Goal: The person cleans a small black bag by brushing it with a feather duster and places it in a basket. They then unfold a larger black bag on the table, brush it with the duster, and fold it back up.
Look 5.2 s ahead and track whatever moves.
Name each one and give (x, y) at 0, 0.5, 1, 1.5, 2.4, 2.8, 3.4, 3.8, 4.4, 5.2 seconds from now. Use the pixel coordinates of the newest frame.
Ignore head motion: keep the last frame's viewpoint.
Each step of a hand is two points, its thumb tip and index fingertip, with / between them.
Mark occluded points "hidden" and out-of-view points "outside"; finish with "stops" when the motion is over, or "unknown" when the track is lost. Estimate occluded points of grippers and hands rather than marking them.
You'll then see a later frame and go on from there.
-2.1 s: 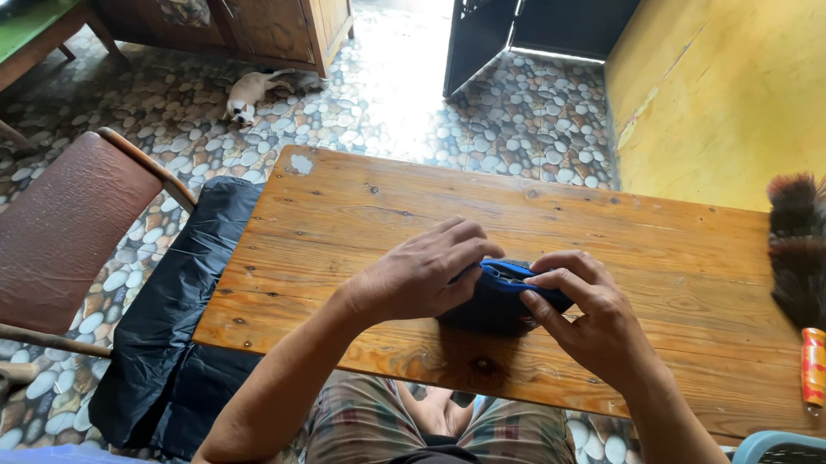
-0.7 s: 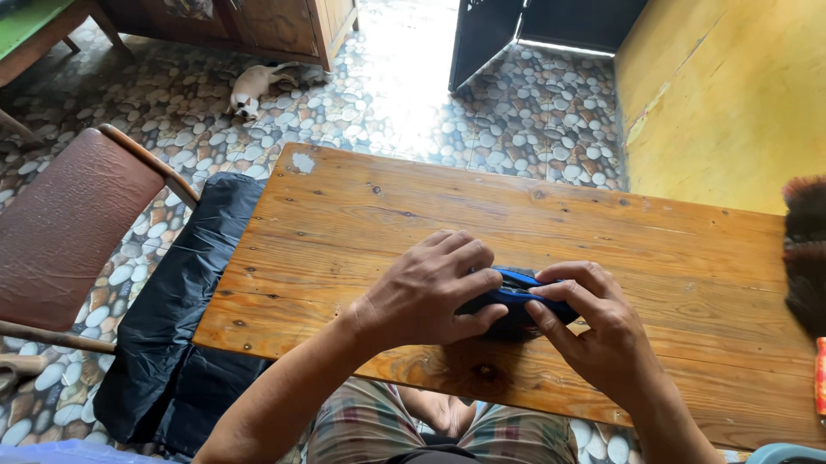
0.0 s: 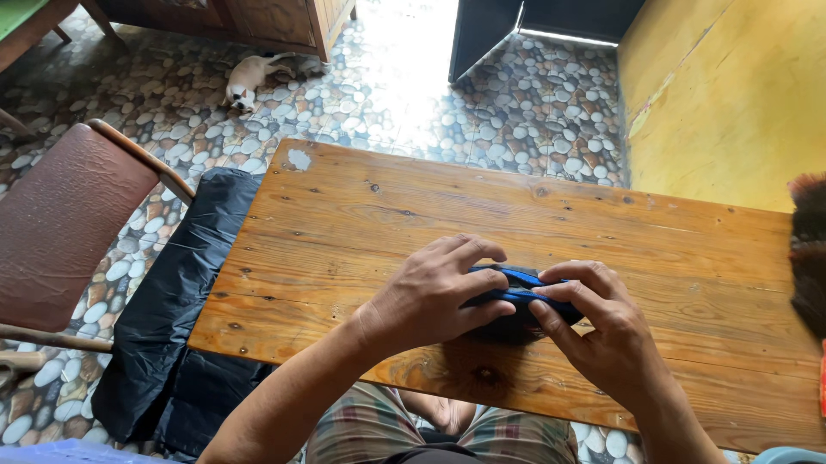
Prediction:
small black pouch with blue zipper: (511, 311) (513, 312) (511, 316) (509, 319) (508, 317) (505, 319) (505, 318) (502, 318) stops
left hand: (512, 306)/(501, 285) (511, 306)/(498, 288) (513, 306)/(503, 276) (510, 305)/(507, 272) (506, 307)/(493, 286) (507, 308)/(494, 289) (502, 302)/(493, 292) (502, 301)/(494, 290) (461, 283)/(461, 278) (468, 276)/(476, 280)
right hand: (537, 308)/(537, 300) (531, 302)/(537, 270) (530, 299)/(527, 285) (521, 300)/(513, 287) (521, 304)/(528, 283) (518, 310)/(522, 295) (514, 307)/(527, 292) (514, 299)/(509, 286) stops

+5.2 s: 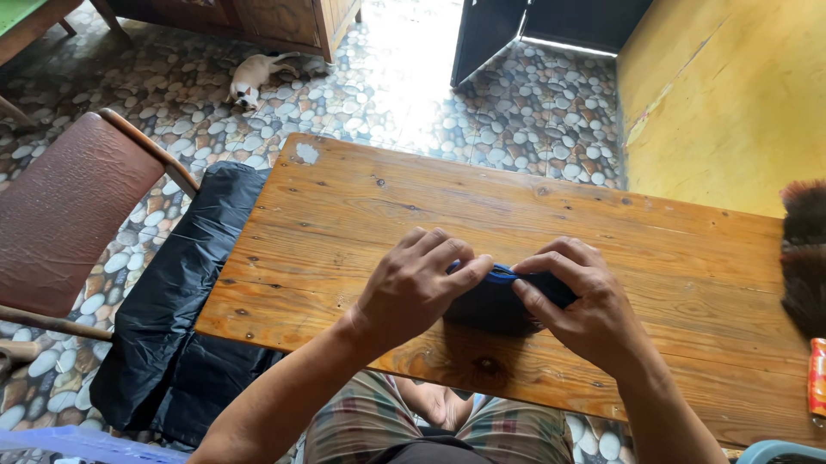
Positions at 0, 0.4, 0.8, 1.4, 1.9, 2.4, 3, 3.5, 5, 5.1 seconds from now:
small black pouch with blue zipper: (501, 302) (499, 302) (496, 302) (514, 314) (529, 298) (531, 299) (532, 303) (539, 316) (555, 260) (552, 264)
left hand: (474, 261)/(482, 265) (478, 256)/(486, 267) (486, 254)/(492, 268) (537, 265)/(543, 270) (521, 263)/(531, 257) (529, 270)/(534, 258) (528, 271)/(543, 269) (553, 268)/(548, 280) (525, 287)/(512, 230) (530, 281)/(521, 228)
right hand: (517, 287)/(516, 274) (517, 286)/(516, 271) (517, 287)/(518, 270) (524, 286)/(527, 255) (556, 303)/(564, 276) (559, 298)/(560, 278) (561, 296)/(560, 289) (558, 299)/(566, 289) (622, 264)/(618, 258) (615, 270)/(615, 257)

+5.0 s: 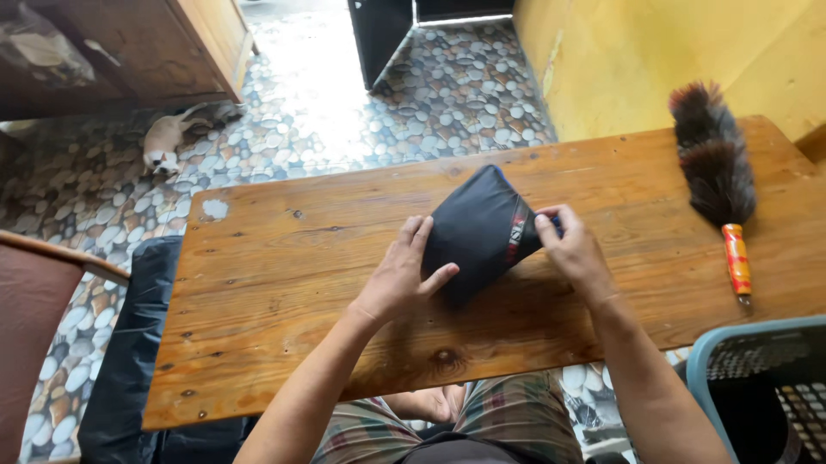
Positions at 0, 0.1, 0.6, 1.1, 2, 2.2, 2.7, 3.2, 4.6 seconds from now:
small black pouch with blue zipper: (479, 235) (476, 239) (475, 235) (477, 239) (472, 237) (476, 236) (460, 223) (442, 251) (466, 220)
feather duster with orange handle: (718, 178) (718, 178) (718, 178) (714, 176) (570, 227) (564, 163) (542, 135) (524, 252) (582, 230)
left hand: (454, 271)/(430, 220) (458, 263)/(437, 215) (464, 256)/(442, 208) (439, 245)/(397, 208) (450, 256)/(415, 225) (454, 250)/(414, 232) (439, 242)/(404, 194) (413, 266)/(445, 233) (443, 254)/(427, 214)
right hand: (540, 217)/(538, 212) (533, 226)/(532, 213) (503, 229)/(498, 204) (720, 240)/(721, 239) (618, 307)/(619, 268) (575, 250)/(586, 242) (528, 233)/(532, 232) (611, 362)/(598, 312) (621, 353)/(632, 315)

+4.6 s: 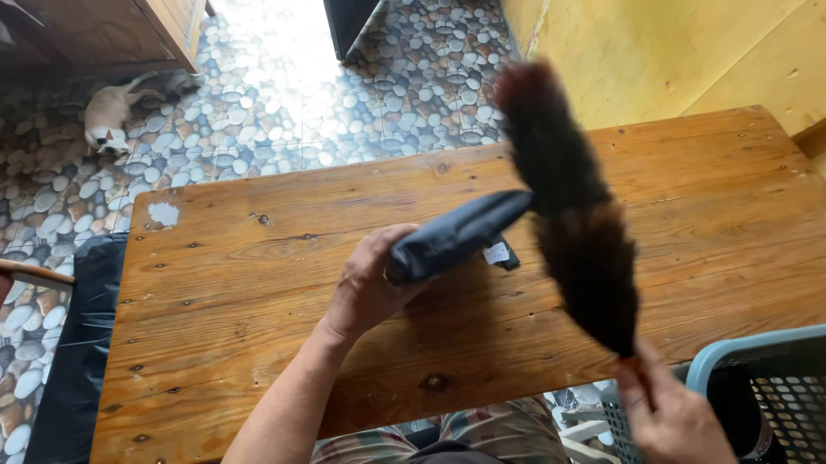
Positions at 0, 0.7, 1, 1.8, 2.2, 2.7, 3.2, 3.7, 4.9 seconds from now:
small black pouch with blue zipper: (458, 236) (418, 228) (416, 231) (482, 254) (706, 311) outside (710, 421) (697, 413) hidden
feather duster with orange handle: (581, 238) (536, 254) (637, 200) (734, 203) stops
left hand: (432, 273)/(414, 230) (367, 220)/(377, 212) (363, 220)/(375, 211) (427, 246)/(432, 231) (631, 282)/(648, 290) outside/(790, 375) (797, 444)/(802, 435) (788, 446)/(790, 440) (448, 322)/(432, 307)
right hand: (621, 375)/(631, 330) (586, 361)/(587, 312) (675, 276)/(688, 263) (626, 300)/(619, 255) (805, 350)/(792, 323) outside (732, 432)/(742, 412) (679, 430)/(711, 416) (601, 330)/(597, 312)

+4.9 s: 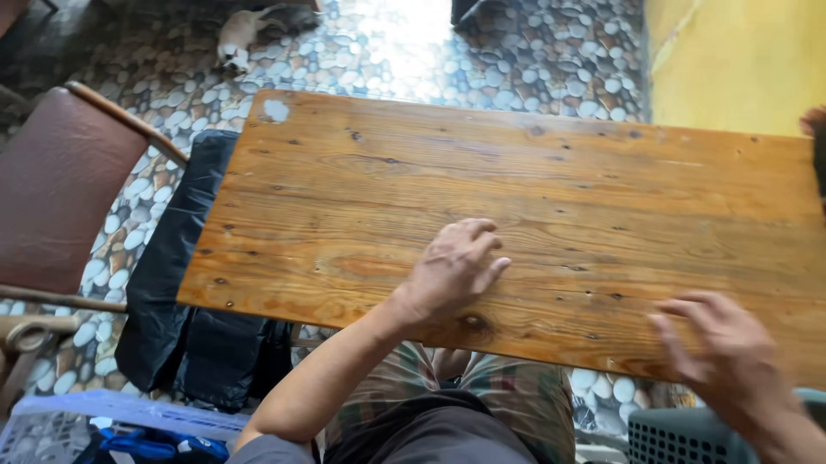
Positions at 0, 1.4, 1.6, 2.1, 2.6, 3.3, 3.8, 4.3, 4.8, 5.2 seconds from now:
large folded black bag: (165, 251) (165, 251) (165, 251) (165, 251) (153, 235) outside outside (88, 145) (505, 200) (516, 199)
left hand: (508, 263)/(496, 246) (163, 281)/(170, 278) (196, 280)/(207, 279) (180, 292)/(218, 290) (146, 272)/(164, 275) (16, 250)/(43, 245) outside (81, 242)/(76, 191) (388, 230)/(410, 266) (445, 187)/(431, 146)
right hand: (661, 327)/(662, 309) (186, 314)/(173, 297) (165, 302)/(180, 288) (156, 297)/(176, 293) (152, 296)/(169, 292) (160, 287)/(160, 218) (155, 257)/(132, 199) (422, 125)/(403, 86) (629, 288)/(633, 225) (492, 211)/(502, 173)

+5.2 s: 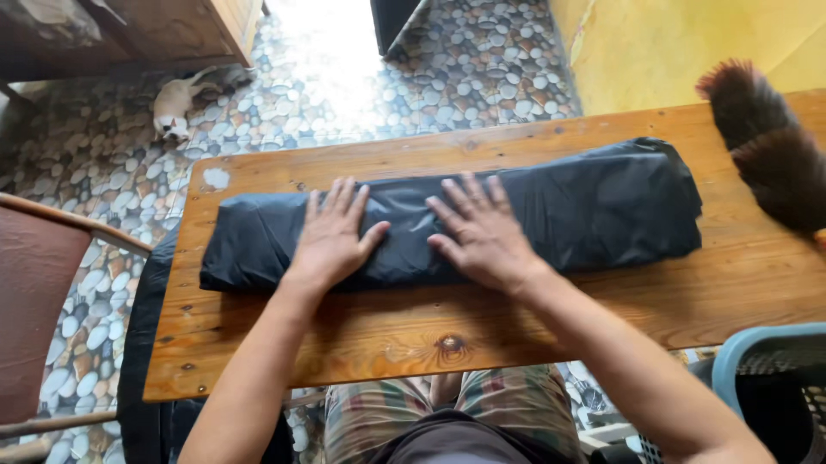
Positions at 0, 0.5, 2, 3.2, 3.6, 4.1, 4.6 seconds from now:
large folded black bag: (452, 222) (449, 221) (480, 218) (489, 229) (493, 226) (500, 237) (474, 182)
left hand: (386, 224)/(364, 187) (329, 225)/(310, 194) (336, 202)/(309, 187) (399, 196)/(386, 175) (358, 196)/(344, 175) (352, 215)/(322, 198) (312, 218)/(308, 219)
right hand: (436, 236)/(436, 198) (604, 186)/(626, 155) (598, 198)/(633, 178) (609, 205)/(623, 156) (606, 193)/(611, 162) (612, 204)/(635, 188) unknown

